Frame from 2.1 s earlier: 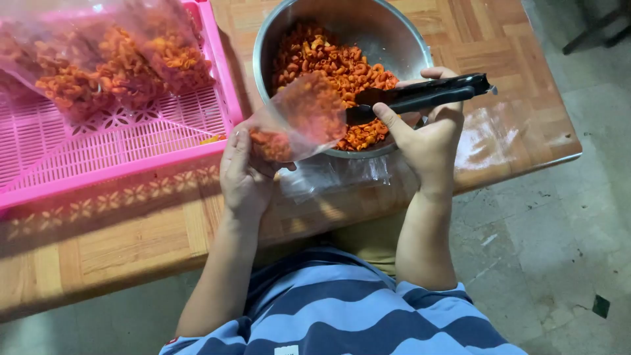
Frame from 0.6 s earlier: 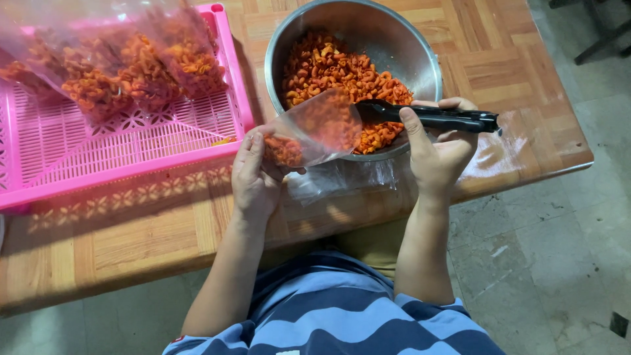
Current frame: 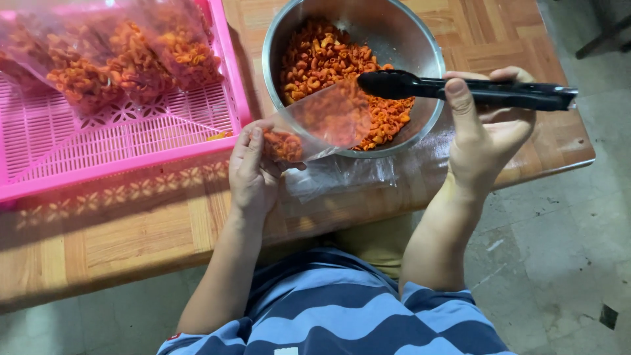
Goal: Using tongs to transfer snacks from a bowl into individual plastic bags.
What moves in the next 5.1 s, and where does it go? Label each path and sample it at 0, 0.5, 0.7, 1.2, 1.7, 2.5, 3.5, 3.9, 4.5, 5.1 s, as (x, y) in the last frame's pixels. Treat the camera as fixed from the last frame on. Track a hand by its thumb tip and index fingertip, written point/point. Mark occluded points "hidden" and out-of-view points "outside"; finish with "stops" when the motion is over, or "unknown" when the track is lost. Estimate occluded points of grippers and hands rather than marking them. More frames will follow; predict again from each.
black tongs: (463, 91) (501, 96) (486, 102) (503, 76) (427, 101) (456, 87) (499, 68) (426, 71) (412, 72) (408, 71)
right hand: (453, 78)/(491, 78) (549, 106)/(598, 69) (483, 105)/(557, 76) (513, 69)/(568, 54) (395, 101)/(432, 85) (435, 79)/(477, 70) (588, 70)/(559, 69) (402, 69)/(443, 52) (388, 72)/(421, 55) (386, 70)/(412, 57)

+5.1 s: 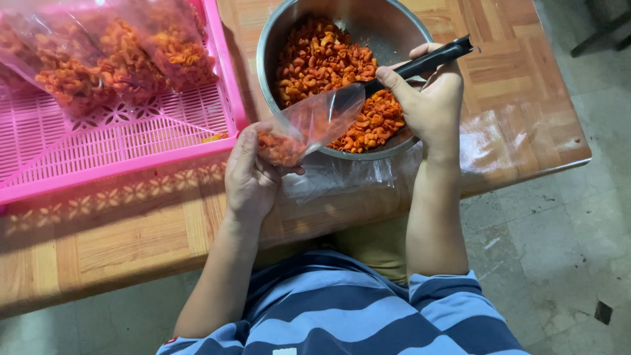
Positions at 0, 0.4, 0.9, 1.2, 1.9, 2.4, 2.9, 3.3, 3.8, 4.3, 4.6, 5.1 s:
black tongs: (404, 72) (412, 70) (492, 41) (483, 22) (469, 36) (466, 34) (463, 31) (487, 28) (420, 118) (414, 124) stops
small clump of orange snacks: hidden hidden (372, 55) (379, 44) (341, 83) (337, 81) (333, 79) hidden hidden hidden hidden hidden
left hand: (251, 134)/(272, 128) (253, 135)/(270, 128) (255, 133)/(269, 128) (255, 136)/(270, 128) (256, 137)/(274, 129) (258, 137)/(279, 128) (262, 135)/(281, 129) (260, 135)/(283, 127) (264, 139)/(280, 129) (264, 140)/(278, 131) (266, 141)/(278, 136) (269, 145)/(293, 127)
right hand: (382, 71)/(409, 58) (392, 66)/(424, 54) (486, 23)/(551, 19) outside (494, 19)/(464, 18) unknown

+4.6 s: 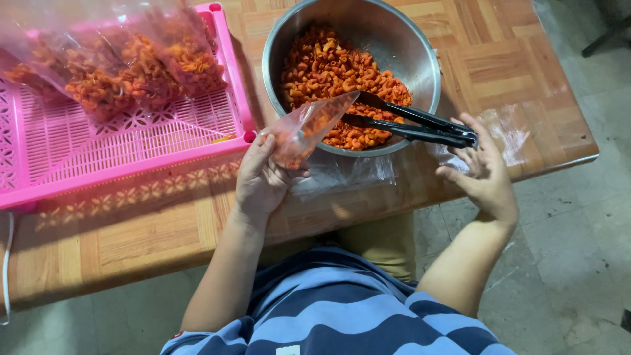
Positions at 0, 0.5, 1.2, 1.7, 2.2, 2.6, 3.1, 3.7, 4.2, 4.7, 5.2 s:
clear plastic bag with orange snacks: (307, 127) (311, 131) (329, 171) (330, 171) (321, 154) (317, 141) (310, 134) (310, 133) stops
left hand: (271, 140)/(283, 135) (273, 141)/(295, 125) (290, 171)/(293, 148) (297, 182)/(298, 161) (298, 174)/(301, 155) (279, 160)/(287, 145) (274, 154)/(284, 142) stops
right hand: (439, 170)/(467, 118) (506, 157)/(510, 149) (377, 188)/(373, 177) (359, 203)/(365, 188) (358, 184)/(356, 167) (419, 160)/(416, 147) (382, 158)/(387, 154) (361, 178)/(360, 177) (356, 175)/(357, 178) (353, 177)/(356, 178) (359, 172)/(354, 183)

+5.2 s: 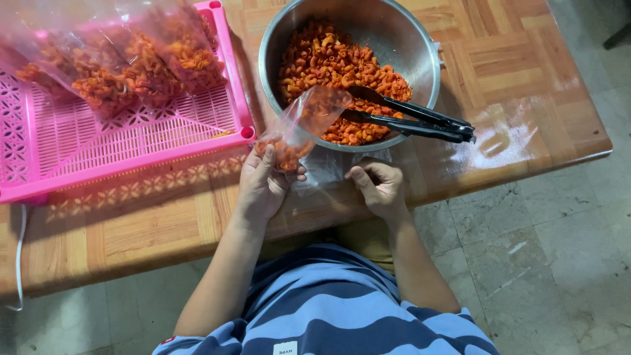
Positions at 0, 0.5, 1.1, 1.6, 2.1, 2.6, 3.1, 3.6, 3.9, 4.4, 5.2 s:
right hand: (352, 167)/(348, 179) (353, 165)/(346, 180) (351, 165)/(351, 188) (350, 166)/(354, 190) (350, 167)/(354, 190) (349, 167)/(352, 189) (348, 167)/(351, 186) (348, 167)/(351, 187) (349, 166)/(349, 185) (348, 166)/(349, 185) (368, 158)/(358, 175)

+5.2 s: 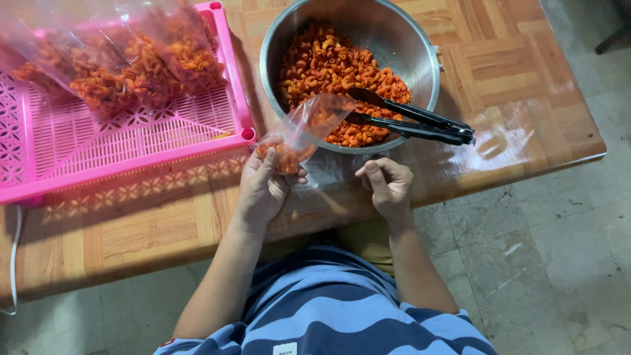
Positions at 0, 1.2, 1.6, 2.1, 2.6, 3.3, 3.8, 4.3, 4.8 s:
black tongs: (407, 118) (402, 83) (391, 64) (398, 43) (394, 46) (397, 46) (421, 32) (430, 20) (418, 38)
small clump of orange snacks: hidden hidden hidden hidden hidden hidden (351, 54) (345, 48) (319, 78)
right hand: (369, 161)/(359, 178) (409, 77)/(428, 60) (359, 85)/(386, 48) (375, 50)/(404, 25) (376, 54)/(403, 28) (376, 56)/(405, 32) (410, 29)/(456, 9) (441, 14)/outside (403, 43)/outside

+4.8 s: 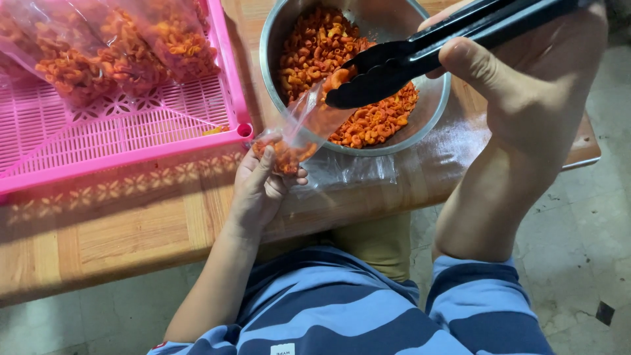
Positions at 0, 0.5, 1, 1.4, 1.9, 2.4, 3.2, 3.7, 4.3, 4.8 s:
black tongs: (458, 41) (455, 47) (426, 59) (499, 41) (507, 107) (418, 192) (456, 197) (514, 61) (448, 52) (458, 48)
clear plastic bag with orange snacks: (302, 125) (300, 126) (297, 138) (301, 132) (299, 135) (318, 155) (317, 144) (309, 127) stops
left hand: (270, 150)/(279, 139) (270, 150)/(280, 138) (274, 152)/(285, 141) (271, 161)/(282, 135) (276, 164)/(281, 132) (291, 173)/(282, 144) (291, 174)/(291, 146) (288, 168)/(287, 143) stops
right hand: (441, 46)/outside (421, 63)/(450, 24) (392, 86)/(420, 44) (507, 51)/outside (491, 134)/(571, 77) (370, 237)/(384, 179) (393, 239)/(417, 178) (456, 60)/(531, 41) (420, 53)/(476, 30) (431, 48)/(476, 32)

